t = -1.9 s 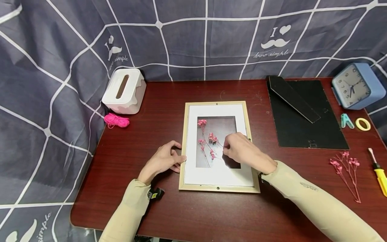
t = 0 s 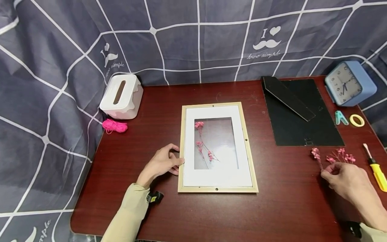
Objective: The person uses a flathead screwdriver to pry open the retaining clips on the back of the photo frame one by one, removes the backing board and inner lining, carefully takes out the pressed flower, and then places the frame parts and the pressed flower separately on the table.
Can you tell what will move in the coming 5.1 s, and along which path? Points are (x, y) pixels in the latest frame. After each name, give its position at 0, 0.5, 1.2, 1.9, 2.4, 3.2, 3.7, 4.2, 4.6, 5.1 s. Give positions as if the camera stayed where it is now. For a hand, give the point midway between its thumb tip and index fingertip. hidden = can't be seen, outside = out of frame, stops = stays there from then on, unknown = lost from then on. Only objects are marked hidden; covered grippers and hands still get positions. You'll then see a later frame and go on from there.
pink dried flower sprig with long stem: (200, 127) (200, 127) (200, 127) (200, 127) (200, 127) (194, 126) (198, 123) (219, 125) (245, 133) (290, 148)
right hand: (330, 174) (334, 173) (326, 163) (230, 135) (207, 142) (206, 137) (211, 137) (229, 143) (254, 152) (295, 167)

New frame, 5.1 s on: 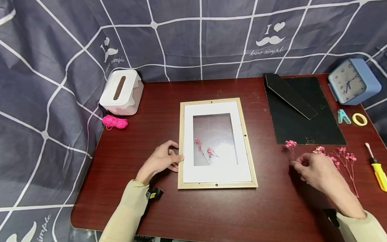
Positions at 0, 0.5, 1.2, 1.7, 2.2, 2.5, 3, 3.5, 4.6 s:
pink dried flower sprig with long stem: (291, 147) (307, 153) stops
slender pink dried flower sprig: (199, 145) (199, 145) (199, 145) (199, 145) (199, 145) (199, 143) (197, 143) (199, 142) (292, 151)
right hand: (296, 166) (314, 171) (313, 165) (252, 153) (210, 154) (208, 153) (208, 151) (211, 153) (297, 166)

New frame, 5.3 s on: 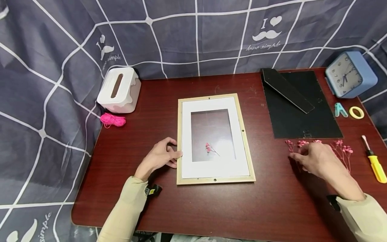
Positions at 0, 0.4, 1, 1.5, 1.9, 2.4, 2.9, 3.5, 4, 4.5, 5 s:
short pink dried flower sprig: (209, 148) (209, 148) (209, 148) (208, 148) (209, 147) (218, 143) (257, 143) (279, 149) stops
right hand: (296, 159) (274, 146) (224, 151) (218, 155) (218, 153) (226, 150) (260, 150) (283, 159) (287, 159) (279, 159) (252, 170)

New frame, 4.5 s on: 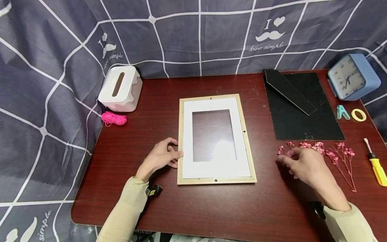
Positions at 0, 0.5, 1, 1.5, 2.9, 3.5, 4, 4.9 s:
white rectangular mat board: (214, 137) (214, 137) (214, 137) (215, 140) (213, 139) (212, 139) (211, 138) (200, 141)
left hand: (183, 150) (183, 151) (193, 162) (198, 164) (199, 167) (200, 165) (200, 166) (179, 151)
right hand: (281, 161) (253, 171) (252, 168) stops

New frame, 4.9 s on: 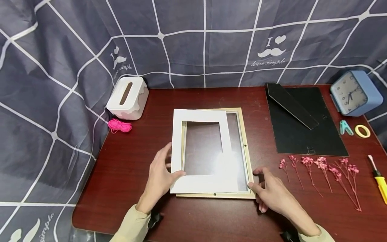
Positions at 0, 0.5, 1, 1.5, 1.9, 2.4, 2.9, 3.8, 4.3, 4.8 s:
white rectangular mat board: (202, 149) (198, 152) (184, 140) (164, 120) stops
light wooden photo frame: (214, 152) (214, 152) (214, 152) (221, 156) (229, 161) stops
clear plastic pane: (214, 152) (214, 152) (214, 152) (221, 157) (229, 161) stops
left hand: (181, 159) (172, 177) (152, 160) (139, 141) (140, 137) (142, 140) (141, 141) (139, 144) (173, 155) (196, 173)
right hand: (252, 180) (251, 181) (251, 184) (258, 190) (267, 195) (268, 195) (268, 196) (268, 195) (268, 197) (269, 199)

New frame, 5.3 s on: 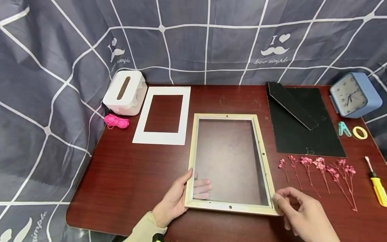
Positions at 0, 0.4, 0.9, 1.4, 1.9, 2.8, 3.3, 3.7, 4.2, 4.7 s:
light wooden photo frame: (228, 161) (228, 161) (227, 161) (224, 165) (224, 174) (221, 179) stops
clear plastic pane: (228, 161) (229, 159) (233, 161) (260, 141) (259, 97) (239, 104) (229, 107) stops
left hand: (196, 173) (197, 174) (197, 172) (195, 175) (193, 186) (187, 190) (185, 197) stops
right hand: (274, 198) (270, 193) (273, 191) (309, 164) (312, 102) (276, 84) (261, 85) (259, 84) (257, 86) unknown

